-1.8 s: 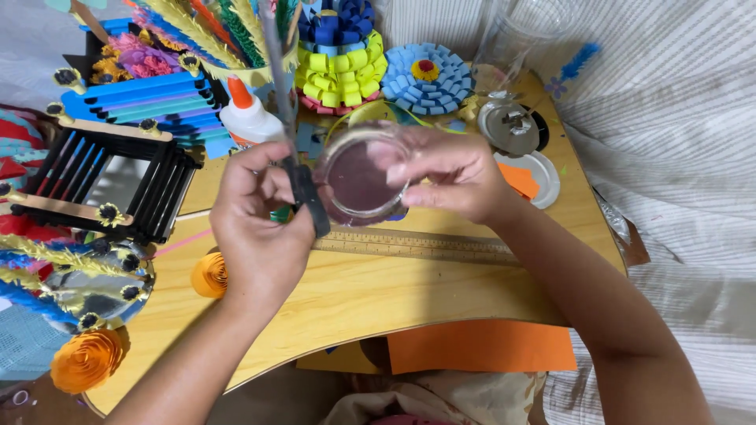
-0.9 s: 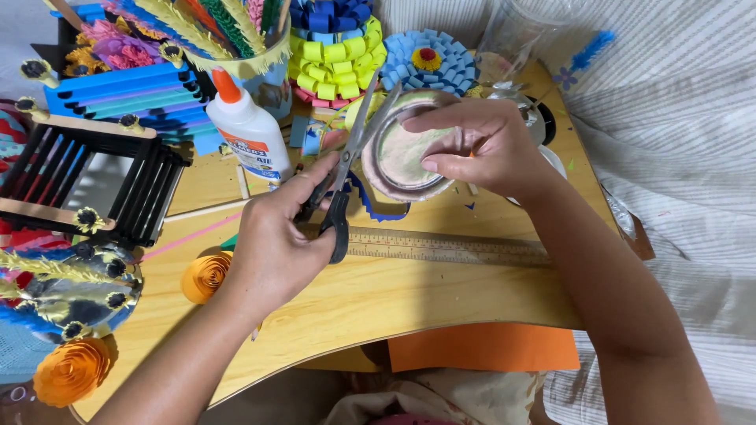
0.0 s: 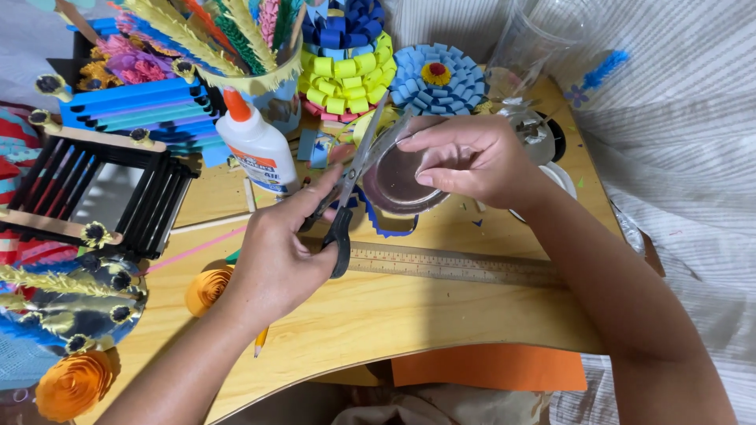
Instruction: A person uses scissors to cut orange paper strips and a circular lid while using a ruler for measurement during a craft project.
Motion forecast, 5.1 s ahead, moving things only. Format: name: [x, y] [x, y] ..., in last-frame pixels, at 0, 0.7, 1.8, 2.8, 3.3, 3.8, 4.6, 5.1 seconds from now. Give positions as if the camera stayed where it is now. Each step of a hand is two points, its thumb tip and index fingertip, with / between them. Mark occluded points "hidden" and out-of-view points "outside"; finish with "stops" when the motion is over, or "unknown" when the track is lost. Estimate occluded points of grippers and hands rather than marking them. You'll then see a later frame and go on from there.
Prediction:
black-handled scissors: [352, 177] [355, 181] [364, 193] [369, 201] [328, 162] [338, 169] [354, 180] [357, 181]
round shiny metal lid: [408, 165] [411, 170] [423, 182] [432, 191] [396, 122] [411, 139] [423, 156] [427, 157]
left hand: [334, 239]/[344, 164] [330, 251]/[349, 178] [334, 255]/[357, 191] [336, 262]/[362, 198] [335, 225]/[326, 164] [331, 236]/[331, 163] [333, 251]/[346, 177] [330, 253]/[350, 180]
right hand: [420, 181]/[407, 145] [424, 182]/[411, 148] [436, 195]/[416, 169] [445, 201]/[419, 182] [415, 167]/[414, 131] [425, 173]/[426, 130] [444, 188]/[442, 145] [447, 186]/[443, 150]

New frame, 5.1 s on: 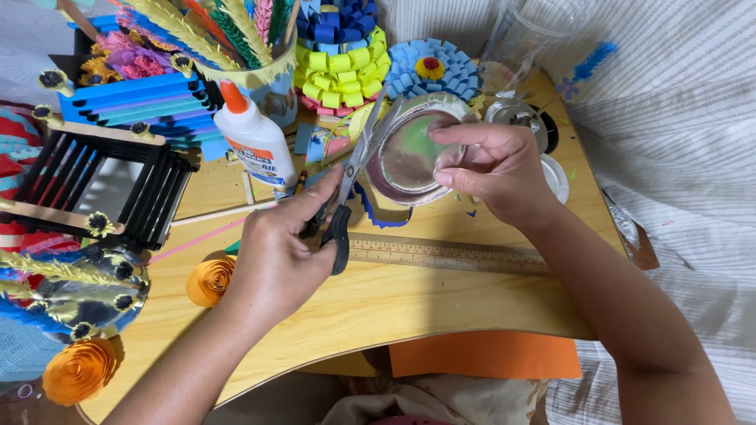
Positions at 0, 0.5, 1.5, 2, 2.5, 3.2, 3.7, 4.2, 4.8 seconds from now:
black-handled scissors: [351, 172] [351, 175] [355, 181] [357, 184] [358, 185] [360, 192] [363, 194] [364, 197] [338, 164]
round shiny metal lid: [419, 149] [417, 157] [416, 168] [416, 172] [415, 178] [416, 187] [418, 189] [419, 193] [400, 138]
left hand: [325, 243]/[343, 172] [331, 242]/[341, 170] [333, 250]/[346, 177] [333, 250]/[347, 179] [330, 252]/[349, 182] [330, 255]/[353, 186] [327, 259]/[353, 190] [328, 257]/[355, 192] [320, 236]/[331, 166]
right hand: [439, 177]/[435, 142] [436, 182]/[430, 146] [440, 186]/[429, 156] [444, 189]/[430, 163] [442, 189]/[429, 164] [441, 197]/[425, 178] [444, 197]/[425, 184] [445, 199]/[426, 186] [415, 180]/[414, 138]

